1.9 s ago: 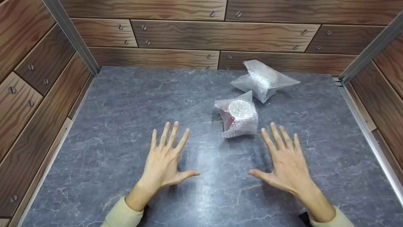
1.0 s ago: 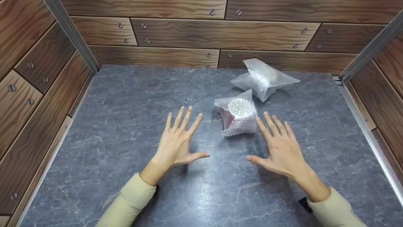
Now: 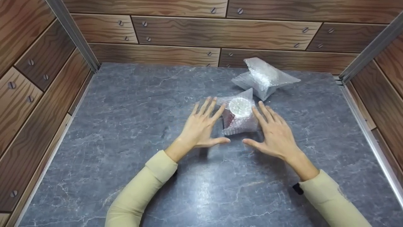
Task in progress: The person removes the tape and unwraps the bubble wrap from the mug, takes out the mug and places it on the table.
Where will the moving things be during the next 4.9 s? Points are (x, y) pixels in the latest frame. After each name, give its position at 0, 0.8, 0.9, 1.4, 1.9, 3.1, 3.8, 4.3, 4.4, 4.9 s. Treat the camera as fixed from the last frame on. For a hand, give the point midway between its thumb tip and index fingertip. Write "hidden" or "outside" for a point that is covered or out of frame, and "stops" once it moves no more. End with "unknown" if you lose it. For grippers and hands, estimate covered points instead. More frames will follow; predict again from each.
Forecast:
red mug with white interior: (239, 112) (239, 112) (239, 112) (240, 112) (239, 112) (230, 119) (223, 123) (222, 124) stops
clear bubble wrap sheet: (239, 115) (239, 115) (241, 115) (240, 114) (240, 114) (229, 120) (223, 123) (221, 125) stops
right hand: (253, 127) (252, 121) (252, 121) (251, 118) (250, 119) (240, 125) (236, 129) (233, 131) stops

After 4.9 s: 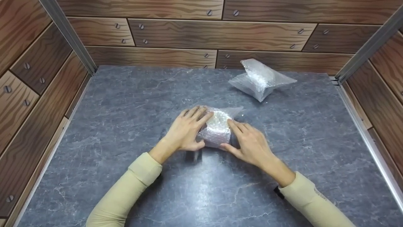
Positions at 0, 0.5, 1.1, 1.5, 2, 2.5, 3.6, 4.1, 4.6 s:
right hand: (229, 135) (231, 134) (236, 130) (238, 124) (237, 122) (235, 122) (230, 120) (230, 125) (227, 129)

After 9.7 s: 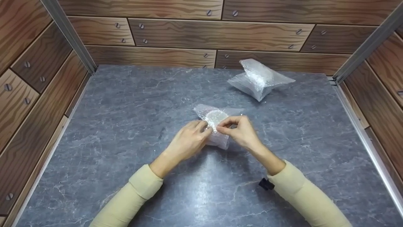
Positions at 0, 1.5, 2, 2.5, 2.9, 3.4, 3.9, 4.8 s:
clear bubble wrap sheet: (216, 126) (215, 126) (219, 127) (221, 126) (221, 125) stops
right hand: (224, 131) (224, 127) (227, 119) (234, 114) (234, 115) (236, 117) (239, 115) (241, 113)

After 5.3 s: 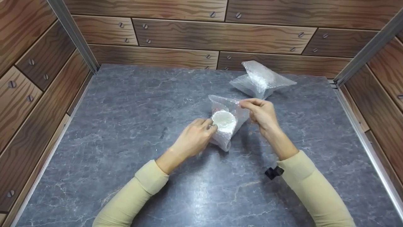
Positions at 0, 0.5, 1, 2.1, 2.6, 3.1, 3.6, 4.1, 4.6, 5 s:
right hand: (244, 106) (247, 100) (250, 94) (255, 106) (248, 118) (243, 123) (239, 126) stops

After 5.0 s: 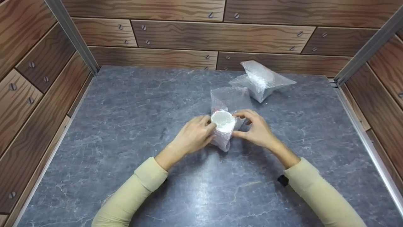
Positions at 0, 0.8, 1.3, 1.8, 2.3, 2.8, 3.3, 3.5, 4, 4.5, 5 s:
clear bubble wrap sheet: (226, 116) (226, 116) (226, 117) (225, 118) (224, 118) (223, 122) (222, 126) (221, 127) (221, 128) stops
left hand: (220, 135) (219, 135) (217, 137) (216, 139) (215, 144) (211, 151) (208, 158) (207, 160) (208, 163) (207, 162) (203, 156)

